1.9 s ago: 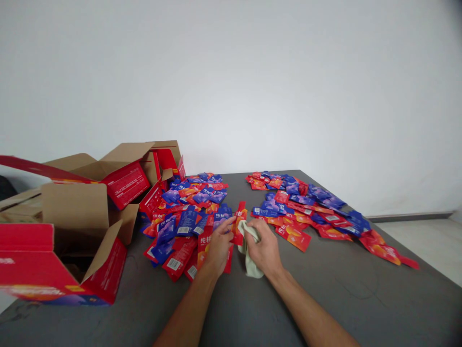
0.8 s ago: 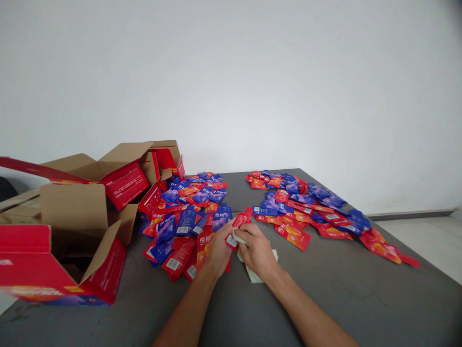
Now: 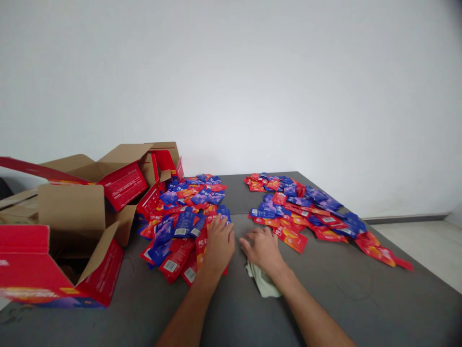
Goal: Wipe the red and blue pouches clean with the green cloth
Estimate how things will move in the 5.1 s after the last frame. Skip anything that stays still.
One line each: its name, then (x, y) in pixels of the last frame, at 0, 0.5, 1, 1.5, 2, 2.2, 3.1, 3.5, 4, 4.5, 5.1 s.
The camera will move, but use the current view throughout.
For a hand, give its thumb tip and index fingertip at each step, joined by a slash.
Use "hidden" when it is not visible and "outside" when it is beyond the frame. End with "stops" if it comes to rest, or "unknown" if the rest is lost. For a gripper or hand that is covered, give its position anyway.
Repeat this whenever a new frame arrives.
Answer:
pale green cloth: (264, 280) (262, 271) (262, 271) (262, 271) (262, 271) (262, 271) (253, 255) (244, 252) (245, 261) (246, 249) (238, 261)
blue pouch: (262, 214) (259, 214) (245, 223) (235, 224) (229, 226) (229, 226) (227, 226) (234, 236) (234, 228) (230, 229) (235, 226)
red pouch: (269, 222) (262, 222) (256, 227) (244, 221) (247, 220) (249, 227) stops
left hand: (232, 233)/(237, 225) (236, 244)/(242, 243) (234, 240)/(239, 231) (236, 230)/(228, 219) (233, 227)/(232, 222) (233, 227)/(230, 221) (232, 237)/(227, 217) (238, 244)/(236, 219) (236, 244)/(232, 217) (230, 227)/(225, 217) (228, 222)/(234, 221)
right hand: (244, 239)/(248, 242) (265, 231)/(266, 215) (263, 231)/(254, 227) (257, 223)/(252, 221) (255, 223)/(254, 221) (255, 225)/(257, 218) (250, 245)/(244, 230) (243, 237)/(234, 227) (244, 248)/(229, 234) (246, 239)/(239, 226) (237, 249)/(226, 235)

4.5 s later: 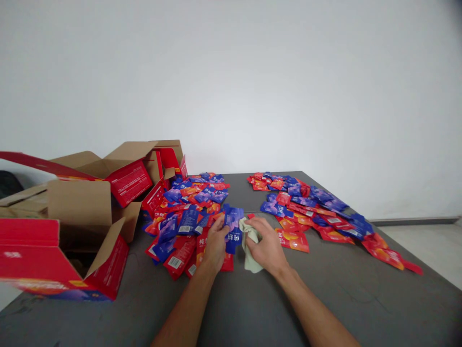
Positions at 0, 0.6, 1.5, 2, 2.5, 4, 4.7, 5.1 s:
pale green cloth: (250, 248) (242, 260) (249, 267) (264, 267) (263, 272) (245, 262) (244, 247) (245, 247)
blue pouch: (234, 227) (238, 225) (233, 224) (216, 226) (211, 234) hidden hidden hidden
red pouch: (254, 220) (254, 220) (254, 220) (256, 226) (242, 232) (242, 221) (238, 223) (242, 221)
left hand: (233, 226)/(229, 215) (232, 220)/(237, 219) (231, 225)/(232, 213) (225, 231)/(232, 220) (238, 238)/(240, 241) (235, 239)/(234, 216) (239, 227)/(239, 216) (240, 226)/(242, 220)
right hand: (250, 238)/(243, 225) (241, 247)/(230, 233) (244, 250)/(233, 237) (257, 245)/(255, 231) (252, 247)/(247, 243) (244, 246)/(230, 232) (245, 234)/(242, 221) (244, 236)/(239, 222)

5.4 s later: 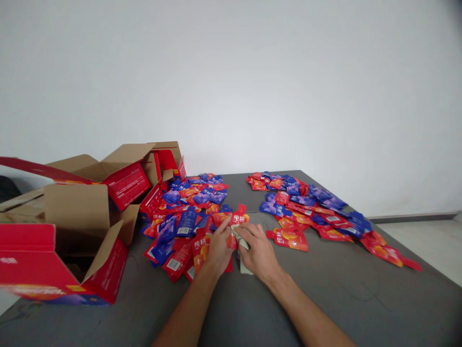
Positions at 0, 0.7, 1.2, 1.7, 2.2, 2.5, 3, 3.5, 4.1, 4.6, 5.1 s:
pale green cloth: (244, 255) (244, 260) (253, 267) (274, 269) (271, 273) (272, 278) (272, 272) (267, 267) (261, 265) (254, 264) (254, 250)
red pouch: (238, 224) (236, 224) (224, 217) hidden hidden hidden hidden hidden hidden hidden hidden
red pouch: (290, 240) (290, 240) (290, 240) (294, 241) (267, 233) (253, 232) (250, 236) (241, 235) (231, 227) (236, 235) (241, 243)
left hand: (235, 227)/(232, 215) (233, 227)/(232, 215) (226, 226)/(228, 216) (247, 251)/(249, 235) (235, 242)/(242, 230) (243, 241)/(249, 229) (241, 252)/(250, 231) (246, 250)/(249, 229) (227, 233)/(235, 221) (234, 241)/(232, 220) (241, 247)/(244, 222)
right hand: (243, 242)/(233, 228) (242, 247)/(230, 233) (248, 248)/(243, 236) (269, 245)/(268, 239) (262, 251)/(256, 240) (259, 259)/(248, 253) (260, 246)/(253, 241) (250, 244)/(245, 237) (248, 240)/(245, 234) (244, 240)/(240, 230) (252, 233)/(246, 222)

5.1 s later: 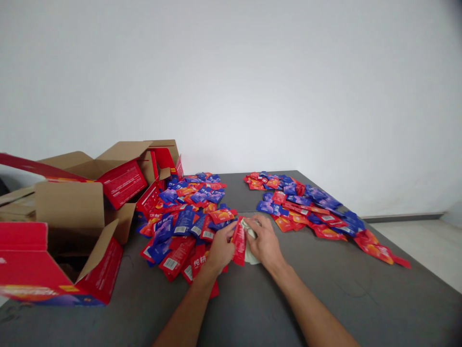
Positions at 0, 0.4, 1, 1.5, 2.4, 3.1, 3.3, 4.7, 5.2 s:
pale green cloth: (251, 249) (252, 265) (278, 257) (278, 257) (278, 257) (278, 257) (278, 257) (282, 260) (275, 284)
red pouch: (239, 242) (234, 231) (226, 228) hidden hidden hidden hidden hidden hidden
heap of red and blue pouches: (186, 227) (186, 227) (186, 227) (185, 233) (185, 228) (181, 218) (183, 216) (182, 223) (182, 222)
left hand: (238, 246)/(241, 221) (228, 238)/(230, 216) (220, 234)/(220, 226) (226, 272)/(221, 236) (213, 269)/(207, 241) (198, 244)/(193, 222) (198, 236)/(190, 216) (238, 246)/(230, 223) (255, 245)/(250, 227)
right hand: (249, 231)/(243, 221) (248, 246)/(238, 238) (239, 247)/(232, 232) unknown

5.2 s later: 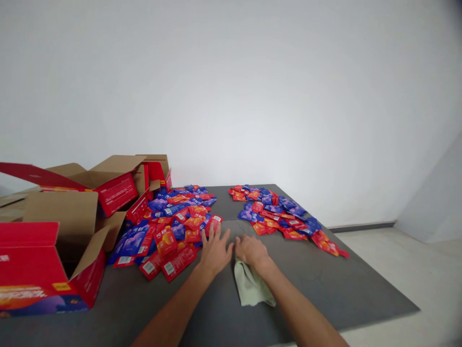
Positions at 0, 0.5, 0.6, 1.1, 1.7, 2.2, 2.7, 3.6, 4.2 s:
pale green cloth: (251, 283) (252, 285) (252, 285) (252, 285) (252, 285) (252, 285) (252, 285) (252, 296) (221, 263)
bunch of red and blue pouches: (278, 221) (278, 221) (277, 221) (276, 225) (274, 238) stops
left hand: (232, 244)/(229, 230) (253, 223)/(249, 210) (260, 221)/(256, 208) (267, 227)/(262, 215) (261, 247)/(255, 230) (244, 257)/(244, 235) unknown
right hand: (238, 239)/(243, 243) (262, 216)/(266, 209) (268, 212)/(273, 205) (269, 214)/(272, 215) (262, 229)/(265, 229) (249, 235)/(251, 227) (224, 226)/(221, 232) (233, 274)/(227, 263) (217, 234)/(215, 231)

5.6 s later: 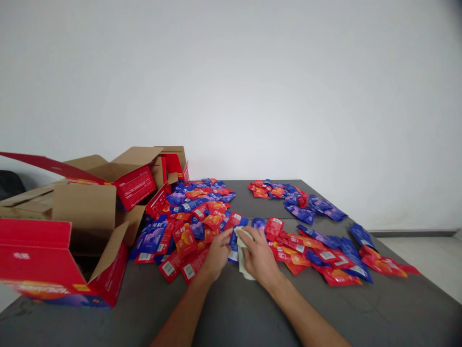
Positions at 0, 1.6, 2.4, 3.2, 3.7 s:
pale green cloth: (244, 253) (250, 246) (236, 271) (258, 264) (256, 273)
blue pouch: (235, 239) (237, 245) (218, 234) (203, 226) (204, 237)
blue pouch: (258, 226) (258, 226) (258, 226) (259, 227) (239, 234)
left hand: (234, 250)/(237, 229) (237, 235)/(237, 226) unknown
right hand: (249, 248)/(236, 232) (253, 241)/(245, 225) (238, 265)/(223, 252) (254, 242)/(257, 234) (248, 251)/(250, 247)

